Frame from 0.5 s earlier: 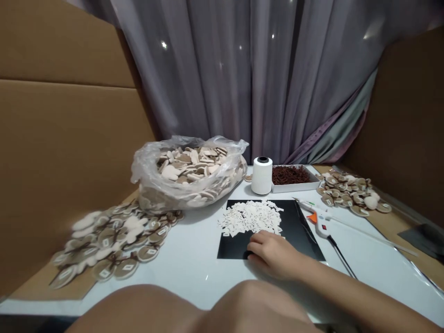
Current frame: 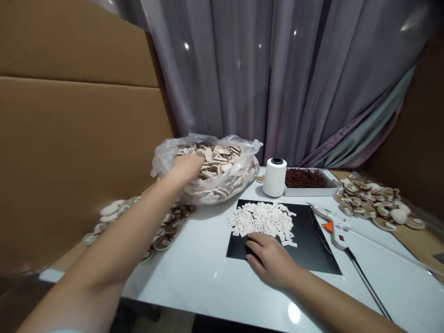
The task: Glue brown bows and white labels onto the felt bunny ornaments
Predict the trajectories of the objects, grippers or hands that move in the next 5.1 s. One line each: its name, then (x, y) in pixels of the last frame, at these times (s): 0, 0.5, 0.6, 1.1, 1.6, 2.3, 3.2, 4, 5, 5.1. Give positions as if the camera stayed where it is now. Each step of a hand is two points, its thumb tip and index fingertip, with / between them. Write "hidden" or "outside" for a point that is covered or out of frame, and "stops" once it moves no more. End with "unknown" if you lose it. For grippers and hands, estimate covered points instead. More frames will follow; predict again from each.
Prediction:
plain tan felt bunny: hidden hidden (253, 247) (260, 253) (259, 252) (259, 251) (258, 250) (258, 248) (260, 235) (260, 236)
right hand: (250, 256)/(245, 249) (266, 238)/(259, 237) (273, 238)/(263, 238) (274, 257)/(266, 261) (268, 260)/(264, 265) (266, 260)/(268, 264) (265, 259)/(265, 263) (269, 250)/(267, 245) (268, 237)/(275, 229) (267, 238)/(274, 230)

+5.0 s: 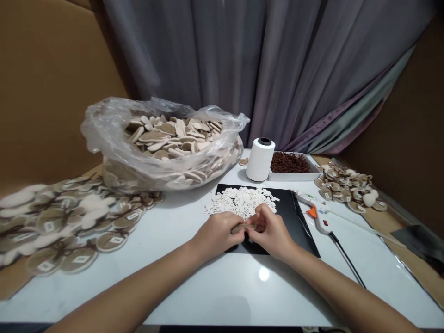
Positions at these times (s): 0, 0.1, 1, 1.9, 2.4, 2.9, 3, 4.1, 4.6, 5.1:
plain tan felt bunny: (240, 228) (240, 228) (239, 231) (241, 228) (239, 221) (245, 230) (244, 228) (241, 217) (236, 214) (233, 213)
left hand: (240, 229)/(237, 236) (239, 229)/(237, 235) (238, 233)/(237, 236) (236, 229)/(241, 233) (234, 224)/(232, 231) (243, 234)/(244, 237) (243, 232)/(245, 234) (240, 222)/(240, 225) (239, 216)/(239, 220) (237, 212)/(236, 212)
right hand: (249, 230)/(257, 221) (248, 231)/(256, 221) (246, 233)/(257, 222) (243, 166)/(240, 170) (252, 215)/(249, 223) (255, 257)/(249, 265) (255, 246)/(252, 255) (253, 223)/(248, 230) (255, 226)/(246, 228) (247, 193)/(249, 202)

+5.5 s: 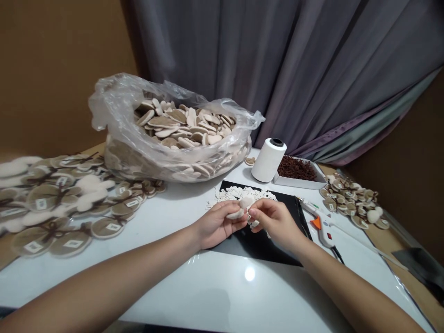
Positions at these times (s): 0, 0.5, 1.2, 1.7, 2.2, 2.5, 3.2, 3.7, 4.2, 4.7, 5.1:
plain tan felt bunny: (240, 211) (246, 226) (241, 224) (244, 223) (247, 228) (246, 231) (243, 226) (242, 224) (246, 227) (244, 216) (241, 211)
left hand: (242, 209)/(241, 210) (246, 231)/(247, 230) (243, 227)/(244, 229) (244, 228)/(246, 227) (245, 230)/(249, 234) (244, 232)/(245, 236) (247, 233)/(243, 219) (248, 231)/(240, 217) (254, 219)/(246, 213) (249, 217)/(237, 200) (245, 213)/(235, 198)
right hand: (248, 212)/(249, 215) (251, 224)/(250, 222) (252, 222)/(250, 229) (257, 218)/(253, 222) (259, 228)/(253, 232) (258, 227)/(257, 231) (257, 227)/(251, 229) (259, 234)/(250, 226) (261, 232)/(250, 225) (255, 210)/(248, 211) (247, 206)/(244, 212)

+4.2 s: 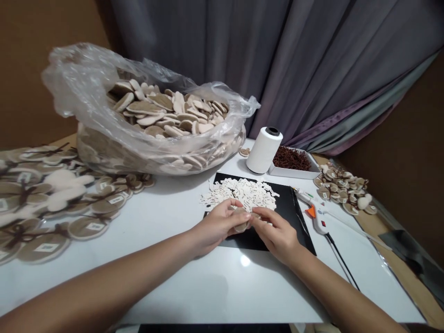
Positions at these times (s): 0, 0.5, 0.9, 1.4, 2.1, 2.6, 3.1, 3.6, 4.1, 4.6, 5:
plain tan felt bunny: (242, 220) (239, 209) (236, 205) (238, 189) (243, 196) (234, 184) (241, 197) (232, 187) (229, 190) (239, 180) (252, 203)
left hand: (250, 212)/(242, 207) (244, 211)/(232, 193) (241, 207)/(229, 191) (241, 193)/(241, 192) (246, 200)/(247, 197) (240, 183)/(228, 177) (243, 200)/(247, 199) (235, 188)/(228, 176) (231, 190)/(228, 181) (244, 187)/(222, 170) (261, 211)/(250, 199)
right hand: (257, 225)/(246, 218) (251, 203)/(243, 204) (243, 199)/(240, 205) (247, 196)/(242, 201) (253, 194)/(248, 200) (245, 198)/(243, 204) (251, 195)/(249, 201) (241, 189)/(234, 188) (236, 191)/(233, 193) (245, 194)/(238, 192) (273, 194)/(262, 202)

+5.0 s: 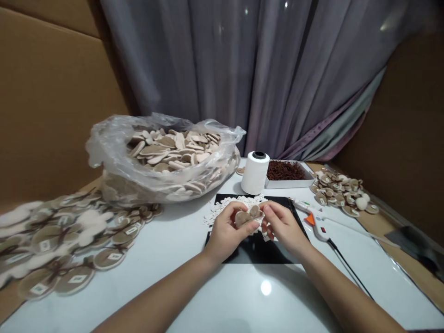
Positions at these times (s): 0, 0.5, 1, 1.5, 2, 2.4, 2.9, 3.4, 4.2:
plain tan felt bunny: (247, 217) (259, 233) (260, 233) (261, 234) (263, 232) (260, 226) (262, 221) (259, 224) (258, 224)
left hand: (256, 223)/(246, 214) (266, 242)/(258, 229) (267, 239)/(259, 227) (263, 233)/(263, 225) (263, 232)/(266, 233) (261, 228)/(258, 216) (264, 223)/(253, 218) (261, 221)/(258, 224) (257, 220)/(256, 224)
right hand: (263, 207)/(257, 216) (263, 213)/(263, 224) (265, 211)/(266, 222) (264, 212)/(263, 221) (264, 212)/(264, 223) (265, 211)/(263, 219) (269, 207)/(264, 213) (269, 212)/(275, 206) (262, 220)/(268, 209)

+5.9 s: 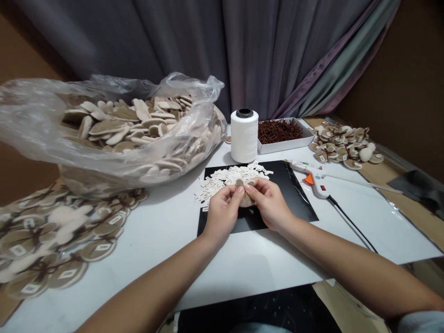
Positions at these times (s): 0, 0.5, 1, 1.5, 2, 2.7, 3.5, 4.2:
plain tan felt bunny: (243, 193) (244, 186) (241, 188) (245, 195) (251, 211) (256, 219) (254, 213) (254, 213)
left hand: (244, 188)/(244, 196) (248, 193)/(244, 190) (245, 192)/(243, 191) (250, 198)/(245, 195) (245, 197)/(248, 206) (252, 219)/(251, 218) (250, 210)/(250, 214) (249, 208)/(248, 211)
right hand: (245, 186)/(248, 190) (245, 185)/(245, 189) (244, 192)/(245, 180) (247, 191)/(247, 197) (250, 199)/(253, 206) (252, 207)/(258, 214) (252, 200)/(259, 212) (251, 199)/(256, 209)

